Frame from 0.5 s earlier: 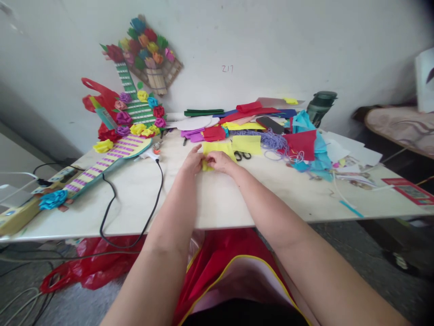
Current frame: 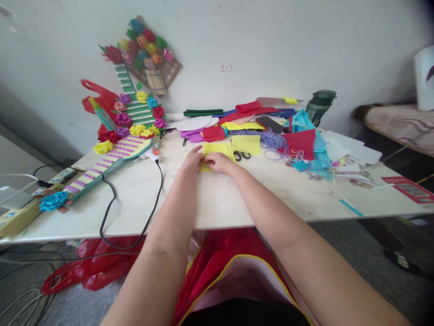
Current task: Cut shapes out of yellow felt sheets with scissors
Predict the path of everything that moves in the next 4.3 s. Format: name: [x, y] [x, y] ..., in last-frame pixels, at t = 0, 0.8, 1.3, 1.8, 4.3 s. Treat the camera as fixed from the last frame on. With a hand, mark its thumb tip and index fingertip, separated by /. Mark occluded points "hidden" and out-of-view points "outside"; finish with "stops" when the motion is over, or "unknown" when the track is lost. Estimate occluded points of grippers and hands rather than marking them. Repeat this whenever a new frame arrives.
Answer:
folded stack of yellow felt: [216, 151] [214, 154] [211, 157] [209, 157] [213, 151]
right hand: [208, 165]/[203, 164] [208, 158]/[205, 157] [207, 161]/[206, 156] stops

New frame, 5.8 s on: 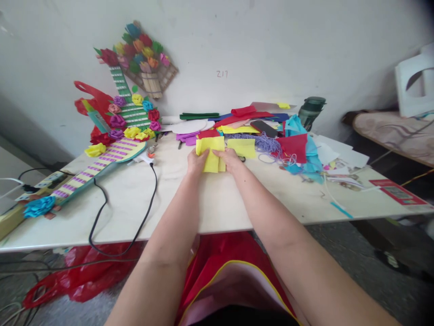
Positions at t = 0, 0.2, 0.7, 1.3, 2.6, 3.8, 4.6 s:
folded stack of yellow felt: [211, 153] [211, 153] [207, 150] [201, 148] [198, 148] [194, 148] [187, 146]
black-handled scissors: [243, 158] [243, 158] [243, 158] hidden [232, 158] [219, 161] [213, 153]
left hand: [208, 150]/[206, 148] [208, 150]/[206, 150] [200, 147]/[198, 147] [195, 145]/[194, 146] [192, 146]/[191, 146] [189, 146]/[188, 147] [181, 146]/[180, 147]
right hand: [212, 146]/[211, 147] [211, 148]/[211, 148] [205, 158]/[209, 156] [212, 159]/[215, 154] [236, 157]/[237, 152] [223, 167]/[223, 164] [215, 152]/[217, 155]

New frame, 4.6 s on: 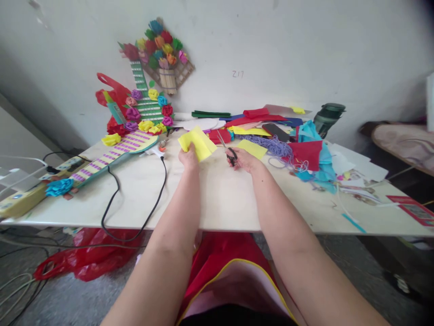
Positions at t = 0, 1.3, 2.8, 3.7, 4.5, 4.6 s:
black-handled scissors: [228, 151] [222, 159] stops
right hand: [225, 151]/[226, 154] [217, 158]/[223, 162] stops

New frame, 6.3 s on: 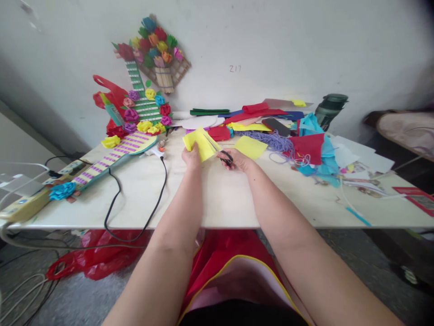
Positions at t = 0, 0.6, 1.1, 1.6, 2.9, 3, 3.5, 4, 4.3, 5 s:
right hand: [215, 153]/[220, 158] [216, 155]/[220, 158] [216, 154]/[218, 150] [217, 151]/[217, 146] stops

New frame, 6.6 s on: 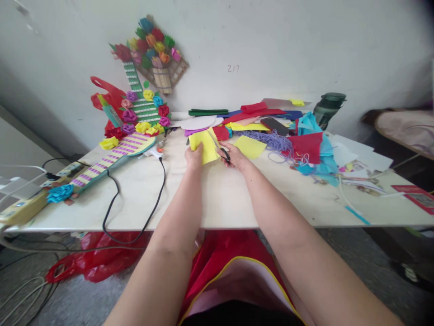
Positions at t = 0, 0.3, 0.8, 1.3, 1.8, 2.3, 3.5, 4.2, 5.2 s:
left hand: [202, 143]/[201, 143] [201, 143]/[201, 143] [206, 144]/[204, 145] [207, 143]/[204, 145] [206, 144]/[204, 145] [206, 144]/[204, 145] [209, 144]/[206, 145] stops

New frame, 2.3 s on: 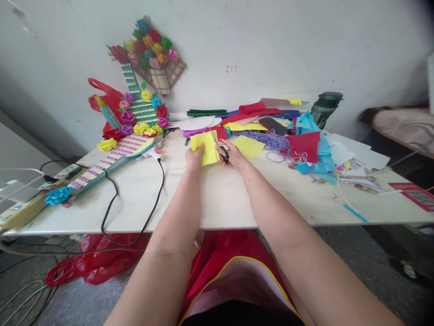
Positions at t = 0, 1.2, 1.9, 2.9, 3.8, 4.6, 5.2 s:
folded stack of yellow felt: [206, 148] [208, 148] [208, 149] [208, 149] [202, 147] [194, 145] [204, 146]
black-handled scissors: [221, 149] [223, 149] [223, 148] [224, 148] [222, 149] [218, 154] [222, 162]
left hand: [204, 144]/[203, 146] [207, 145]/[205, 146] [208, 145]/[206, 146] [209, 146]/[207, 147] [200, 144]/[199, 144] [191, 144]/[191, 143] [204, 143]/[202, 143]
right hand: [215, 145]/[218, 140] [217, 144]/[221, 139] [218, 143]/[221, 139] [218, 142]/[221, 138] [217, 145]/[217, 142] [218, 158]/[220, 156] [225, 143]/[222, 142]

